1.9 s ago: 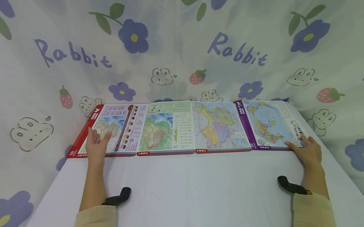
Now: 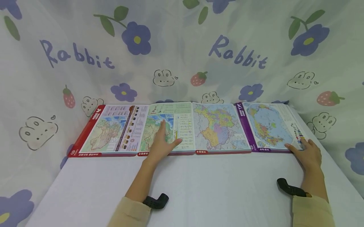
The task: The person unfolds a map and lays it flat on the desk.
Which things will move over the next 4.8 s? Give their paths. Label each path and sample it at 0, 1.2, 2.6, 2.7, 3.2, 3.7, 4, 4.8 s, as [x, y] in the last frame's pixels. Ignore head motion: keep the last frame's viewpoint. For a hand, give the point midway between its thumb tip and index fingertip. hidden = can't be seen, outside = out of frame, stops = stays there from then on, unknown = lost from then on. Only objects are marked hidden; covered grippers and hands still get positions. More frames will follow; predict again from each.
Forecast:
left hand: [166, 130] [201, 133] [242, 142] [244, 143] [248, 146] [251, 148] [251, 148] [254, 150]

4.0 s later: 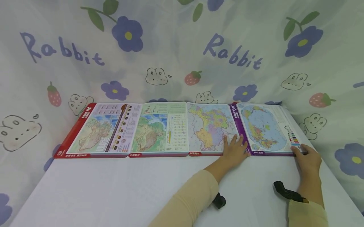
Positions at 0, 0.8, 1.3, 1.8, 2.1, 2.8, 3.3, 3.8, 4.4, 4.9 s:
purple-edged folding world map: [267, 129] [270, 129] [271, 131] [269, 132] [267, 133] [262, 134] [258, 128] [247, 123] [236, 120] [227, 116]
left hand: [245, 149] [248, 151] [247, 150] [242, 141] [243, 139] [232, 136] unknown
right hand: [297, 146] [298, 143] [299, 148] [294, 152] [291, 154] [280, 152] [278, 145] [268, 139] [256, 135] [247, 131]

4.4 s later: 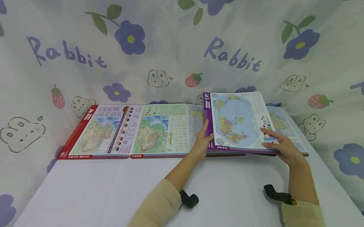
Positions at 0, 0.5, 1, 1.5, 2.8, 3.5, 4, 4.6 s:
purple-edged folding world map: [236, 121] [227, 117] [215, 113] [202, 112] [181, 114] [177, 115] stops
left hand: [204, 127] [193, 122] [180, 120] [164, 120] [138, 125] [127, 126] [119, 126] [102, 131]
right hand: [256, 135] [247, 132] [236, 128] [222, 127] [202, 128] [207, 126] [215, 125] [223, 124]

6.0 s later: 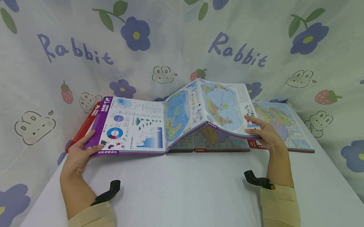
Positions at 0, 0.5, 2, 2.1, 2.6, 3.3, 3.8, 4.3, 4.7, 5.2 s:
purple-edged folding world map: [182, 115] [176, 117] [167, 125] stops
left hand: [90, 136] [81, 134] [74, 141] [74, 141] unknown
right hand: [240, 123] [237, 126] [231, 137] [231, 137] [240, 135] [256, 130] [277, 133] [292, 137] [298, 143] [296, 142]

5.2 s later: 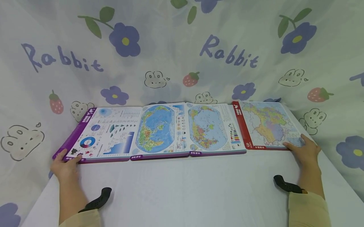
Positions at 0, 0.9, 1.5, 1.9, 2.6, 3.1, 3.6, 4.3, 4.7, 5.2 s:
left hand: [62, 151] [61, 153] [62, 151] [67, 144] [103, 129] [124, 127] [137, 129] [164, 124] [179, 126] [199, 127]

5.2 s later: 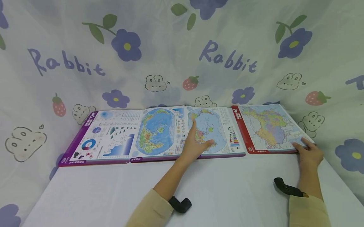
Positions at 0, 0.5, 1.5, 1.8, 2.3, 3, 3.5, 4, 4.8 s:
red-edged folded China map: [270, 129] [270, 129] [270, 128] [270, 128] [270, 128] [263, 131] [259, 130] [254, 127] [241, 119]
left hand: [198, 129] [215, 135] [244, 144] [247, 145] [248, 144] [244, 139] [235, 136] [227, 131] [212, 124]
right hand: [293, 141] [294, 141] [293, 141] [293, 142] [294, 141] [290, 145] [285, 148] [279, 142] [265, 134]

